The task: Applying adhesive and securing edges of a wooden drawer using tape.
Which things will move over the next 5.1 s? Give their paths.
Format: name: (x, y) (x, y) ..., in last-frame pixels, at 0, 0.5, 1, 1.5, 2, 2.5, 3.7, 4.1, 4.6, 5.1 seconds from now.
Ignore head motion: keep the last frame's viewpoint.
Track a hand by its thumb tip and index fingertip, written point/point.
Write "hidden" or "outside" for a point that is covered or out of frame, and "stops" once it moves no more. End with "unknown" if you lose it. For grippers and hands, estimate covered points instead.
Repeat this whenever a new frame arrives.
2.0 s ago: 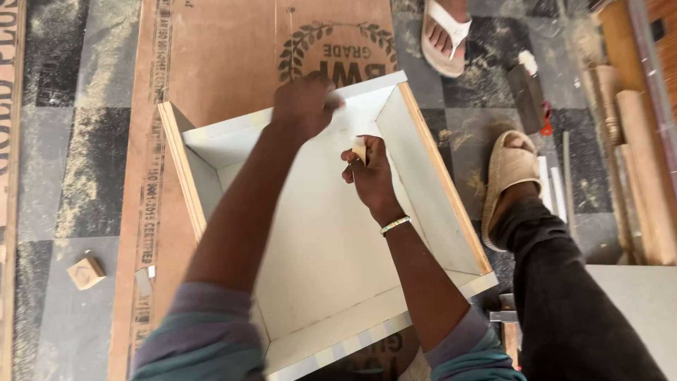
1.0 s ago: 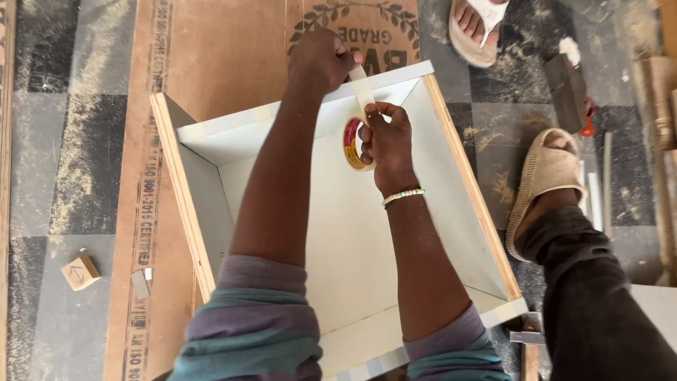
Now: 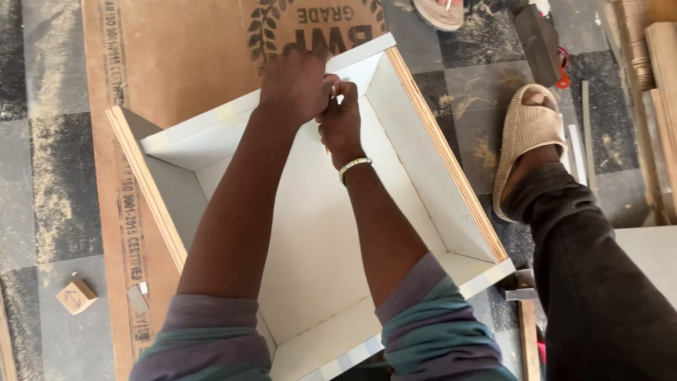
roll of masking tape: (327, 129) (368, 112) (356, 103) (350, 123) (346, 123) (342, 127) (369, 101) (363, 118) (357, 123) (359, 116)
left hand: (332, 84)/(320, 65) (325, 94)/(312, 30) (357, 36)/(335, 42) (351, 57)/(332, 48) (372, 57)/(351, 61) (364, 73)/(346, 55) (368, 57)/(352, 65) (358, 33)/(348, 30) (363, 24)/(350, 17) (364, 35)/(353, 36)
right hand: (327, 88)/(329, 97) (359, 113)/(379, 81) (383, 66)/(375, 58) (362, 83)/(355, 87) (355, 81)/(351, 94) (355, 91)/(350, 92) (375, 82)/(412, 47) (362, 97)/(370, 93) (367, 86)/(356, 93) (373, 77)/(361, 85)

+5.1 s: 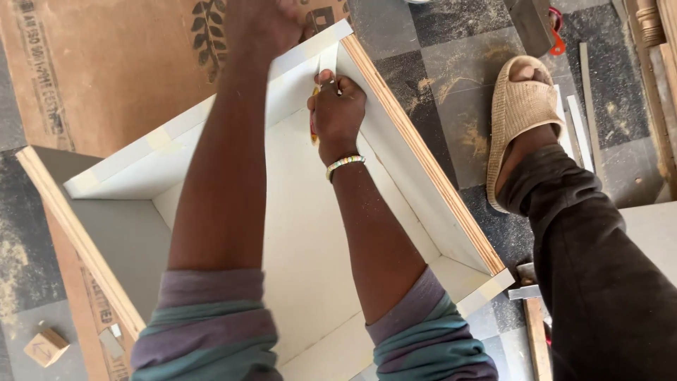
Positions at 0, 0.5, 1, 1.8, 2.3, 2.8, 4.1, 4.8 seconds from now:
white wooden drawer: (275, 228) (275, 228) (272, 223) (288, 214) (290, 221) (289, 230) (310, 248) (312, 259)
roll of masking tape: (316, 116) (309, 124) (331, 182) (376, 298) (382, 301) (380, 302) (376, 312) (377, 312)
left hand: (309, 19)/(298, 21) (323, 57)/(301, 41) (324, 61)/(309, 34) (348, 61)/(323, 34) (347, 52)/(325, 36) (340, 63)/(318, 45) (181, 127)/(173, 156) (183, 169)/(161, 144)
right hand: (325, 70)/(312, 81) (313, 83)/(309, 96) (295, 104)/(301, 105) (339, 372)/(359, 338) (348, 370)/(364, 341) (351, 361)/(359, 331) (349, 366)/(352, 336) (350, 362)/(352, 327)

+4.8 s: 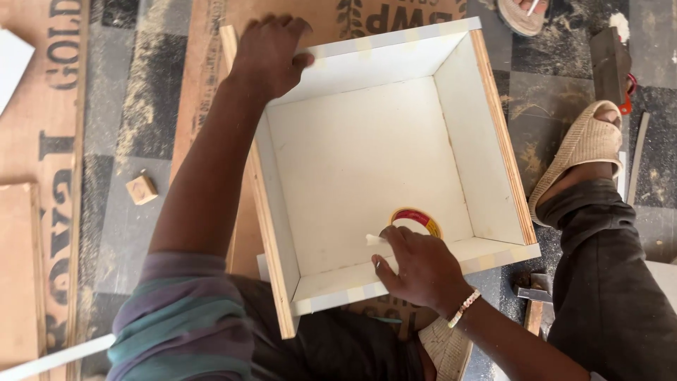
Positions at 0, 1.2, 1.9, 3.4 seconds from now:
white wooden drawer: (376, 169) (368, 170) (322, 169) (338, 122)
roll of masking tape: (414, 229) (399, 232) (342, 220) (423, 238)
left hand: (309, 62)/(303, 37) (292, 253)/(257, 214) (226, 212)/(171, 194) (283, 163)/(229, 141)
right hand: (377, 261)/(386, 237) (375, 289)/(369, 243) (333, 229)/(345, 196) (385, 246)/(429, 235)

